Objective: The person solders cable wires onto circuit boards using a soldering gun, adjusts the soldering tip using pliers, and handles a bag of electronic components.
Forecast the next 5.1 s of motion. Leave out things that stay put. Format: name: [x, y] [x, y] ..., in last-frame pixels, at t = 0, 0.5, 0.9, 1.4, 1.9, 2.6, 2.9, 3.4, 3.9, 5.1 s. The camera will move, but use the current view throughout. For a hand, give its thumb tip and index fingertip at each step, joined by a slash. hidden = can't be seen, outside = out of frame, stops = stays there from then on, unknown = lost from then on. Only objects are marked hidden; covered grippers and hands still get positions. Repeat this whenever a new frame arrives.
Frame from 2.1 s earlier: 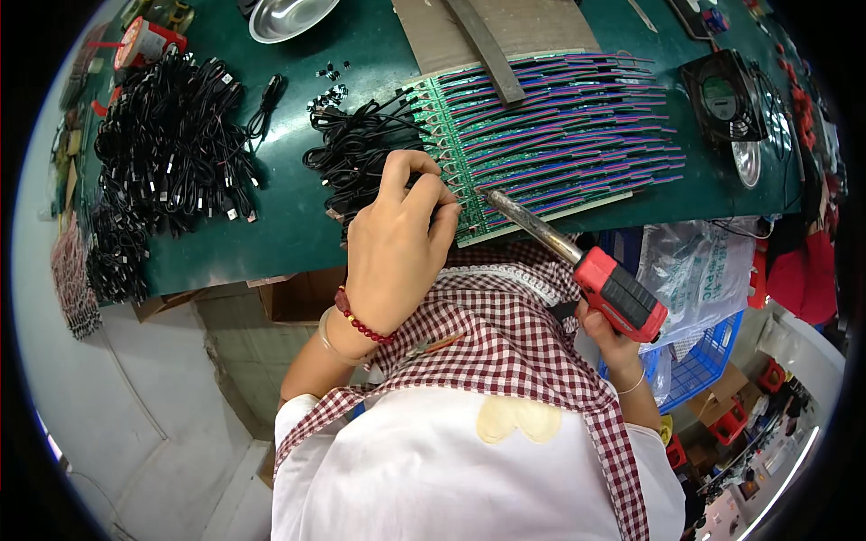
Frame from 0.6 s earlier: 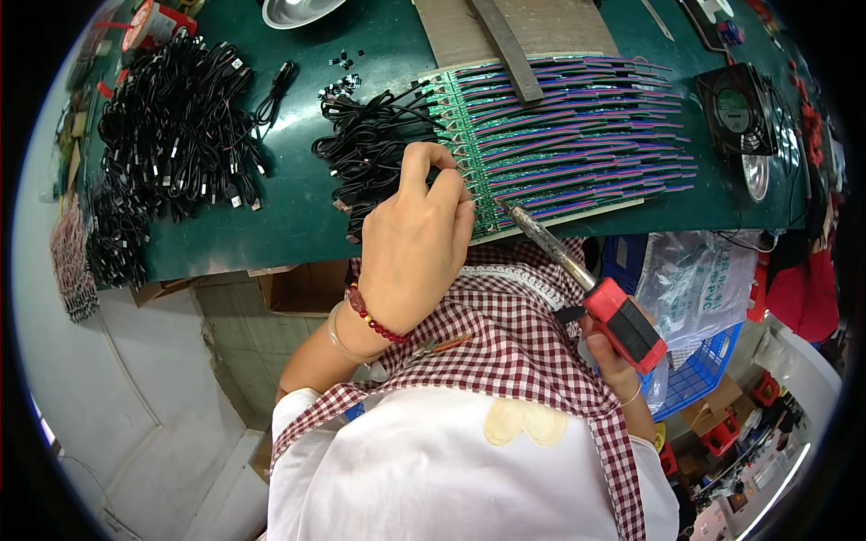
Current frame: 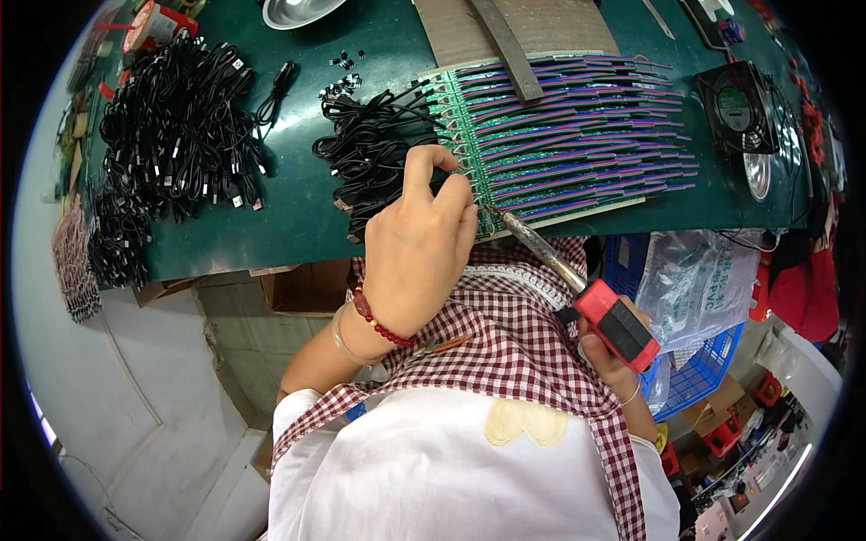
red soldering gun: [605, 311] [603, 311] [608, 314] [618, 312] [640, 285] [634, 249] [558, 200] [505, 198] [558, 188] [624, 225]
coiled black USB cable: [410, 197] [409, 198] [409, 197] [409, 196] [410, 197] [431, 230] [427, 237] [420, 238] [430, 239] [415, 220]
left hand: [464, 206]/[457, 202] [464, 207]/[455, 201] [465, 205]/[457, 199] [463, 204]/[455, 199] [463, 207]/[457, 197] [473, 262]/[460, 247] [477, 243]/[457, 232] [475, 244]/[477, 234] [463, 232]/[465, 227] [455, 221]/[456, 213]
right hand: [571, 337]/[589, 312] [571, 338]/[589, 306] [576, 336]/[592, 308] [584, 339]/[594, 313] [600, 319]/[602, 284] [577, 280]/[592, 233] [500, 259]/[498, 223] [501, 252]/[517, 192] [505, 242]/[517, 213] [557, 248]/[569, 220]

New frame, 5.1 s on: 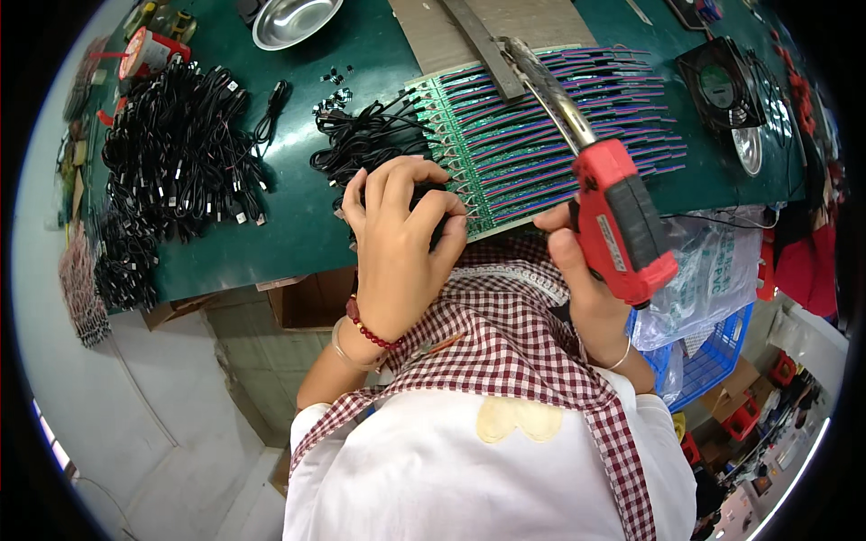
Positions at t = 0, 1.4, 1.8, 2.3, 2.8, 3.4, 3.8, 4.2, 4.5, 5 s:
red soldering gun: [616, 210] [616, 306] [613, 311] [605, 312] [639, 294] [679, 250] [588, 169] [552, 171] [536, 169] [561, 176]
coiled black USB cable: [413, 223] [393, 204] [398, 205] [398, 206] [391, 208] [389, 223] stops
coiled black USB cable: [272, 114] [272, 114] [272, 114] [272, 114] [272, 114] [249, 108] [387, 211] [429, 248] [437, 259] [434, 270]
left hand: [451, 221]/[451, 213] [453, 213]/[453, 207] [453, 216]/[455, 206] [454, 216]/[455, 207] [457, 218]/[453, 204] [241, 101]/[248, 93] [364, 210]/[366, 192] [465, 240]/[464, 231] [468, 247]/[466, 239] [472, 257]/[459, 255]
right hand: [552, 238]/[561, 211] [582, 330]/[596, 300] [577, 332]/[594, 305] [570, 334]/[588, 308] [603, 318]/[602, 295] [641, 268]/[641, 230] [511, 228]/[524, 177] [499, 237]/[497, 221] [500, 238]/[507, 198] [502, 245]/[503, 231]

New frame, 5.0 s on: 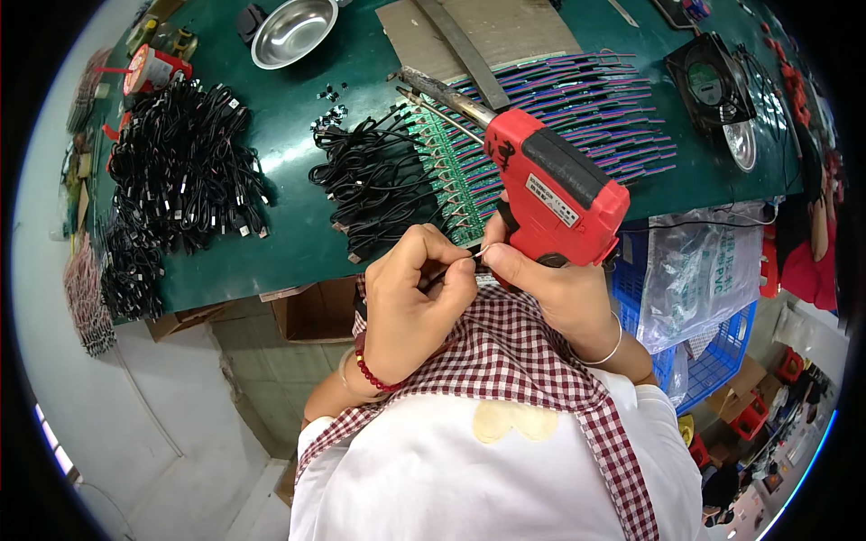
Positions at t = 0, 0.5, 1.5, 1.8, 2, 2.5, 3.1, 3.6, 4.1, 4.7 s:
red soldering gun: [544, 183] [544, 184] [572, 197] [553, 229] [546, 221] [563, 199] [631, 240] [610, 311] [613, 313] [616, 312]
coiled black USB cable: [428, 277] [433, 276] [430, 283] [431, 287] [437, 292] [433, 284] [420, 259] stops
left hand: [463, 264]/[450, 262] [469, 262]/[459, 258] [470, 266]/[463, 262] [480, 274]/[474, 271] [480, 280]/[473, 278] [472, 268]/[466, 262] [453, 245]/[452, 238] stops
right hand: [490, 251]/[490, 237] [492, 256]/[493, 238] [517, 254]/[519, 229] [501, 275]/[520, 215] [499, 267]/[515, 218] [500, 266]/[500, 251] [590, 280]/[593, 235] [575, 339]/[588, 311] stops

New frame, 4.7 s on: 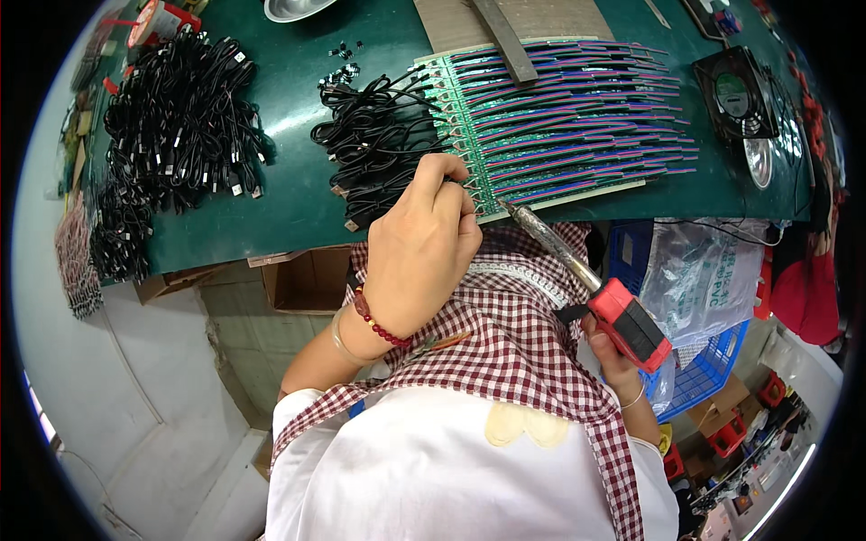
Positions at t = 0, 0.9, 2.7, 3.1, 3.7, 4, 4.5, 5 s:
red soldering gun: [620, 311] [617, 318] [621, 316] [620, 317] [613, 317] [607, 317] [604, 320] [639, 312]
right hand: [577, 339]/[590, 310] [577, 336]/[598, 303] [585, 338]/[596, 307] [580, 341]/[596, 306] [576, 341]/[594, 306] [571, 343]/[590, 313] [566, 342]/[587, 310] [602, 336]/[607, 297]

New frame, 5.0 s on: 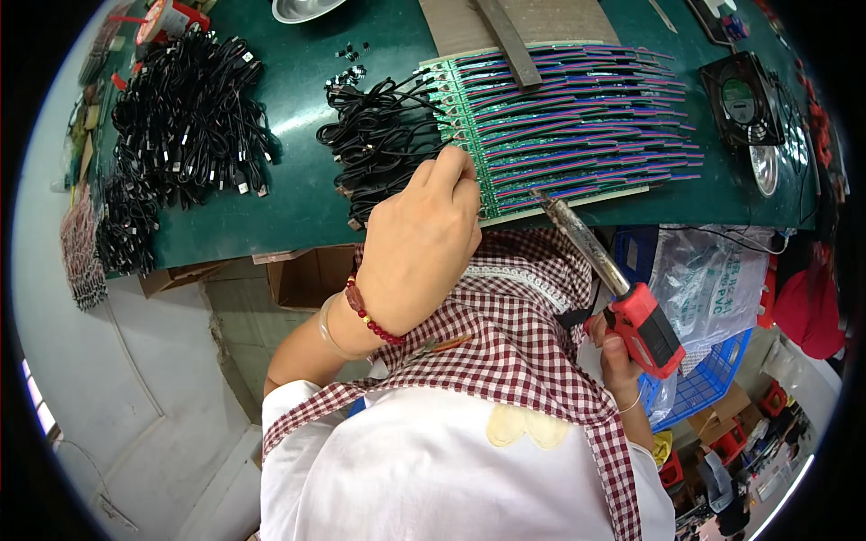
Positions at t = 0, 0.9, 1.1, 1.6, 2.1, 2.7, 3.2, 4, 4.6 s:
red soldering gun: [640, 318] [622, 90] [619, 96] [618, 96] [630, 86] [631, 100] [623, 89] [630, 87] [692, 133]
green circuit board panel with purple wires and black cables: [541, 131] [538, 133] [535, 130] [549, 120] [248, 127] [120, 182] [103, 187] stops
green circuit board panel with purple wires: hidden hidden hidden hidden [557, 124] [557, 124] [557, 124] [536, 121] [549, 119]
left hand: [463, 211]/[464, 205] [457, 156]/[414, 158] [471, 154]/[419, 147] [479, 137]/[436, 137] [218, 167]/[236, 174] [131, 166]/[124, 189] [420, 120]/[387, 111] [468, 131]/[436, 83] outside
right hand: [601, 340]/[608, 302] [620, 103]/[575, 81] [612, 108]/[570, 84] [605, 105]/[572, 84] [627, 95]/[594, 75] [631, 112]/[602, 92] [624, 106]/[589, 85] [628, 103]/[591, 84] [692, 146]/[657, 123]

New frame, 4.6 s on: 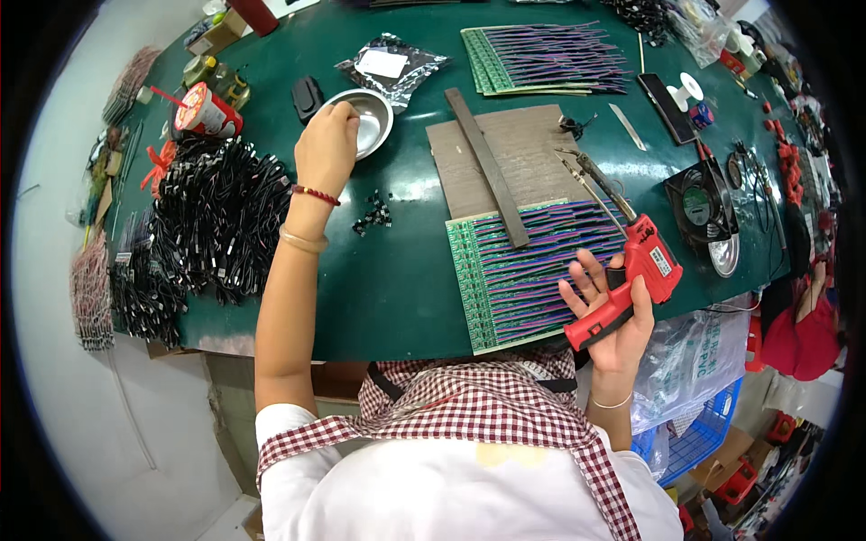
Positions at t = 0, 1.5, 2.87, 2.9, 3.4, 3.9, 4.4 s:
red soldering gun: [645, 265] [668, 271] [476, 176] [475, 176] [470, 181] stops
labelled plastic bag of components: [391, 69] [324, 153] [320, 158] [322, 159] [332, 164] [338, 168] [348, 173]
left hand: [356, 118]/[352, 118] [284, 161]/[286, 149] [277, 185]/[278, 167] [281, 184]/[282, 165] [287, 186]/[290, 167] [298, 190]/[304, 167] [311, 200]/[306, 176]
right hand: [644, 277]/[618, 262] [666, 283]/[643, 265] [444, 202]/[443, 178] [442, 202]/[442, 178] [437, 205]/[436, 184] [437, 200]/[427, 191] [438, 196]/[420, 186]

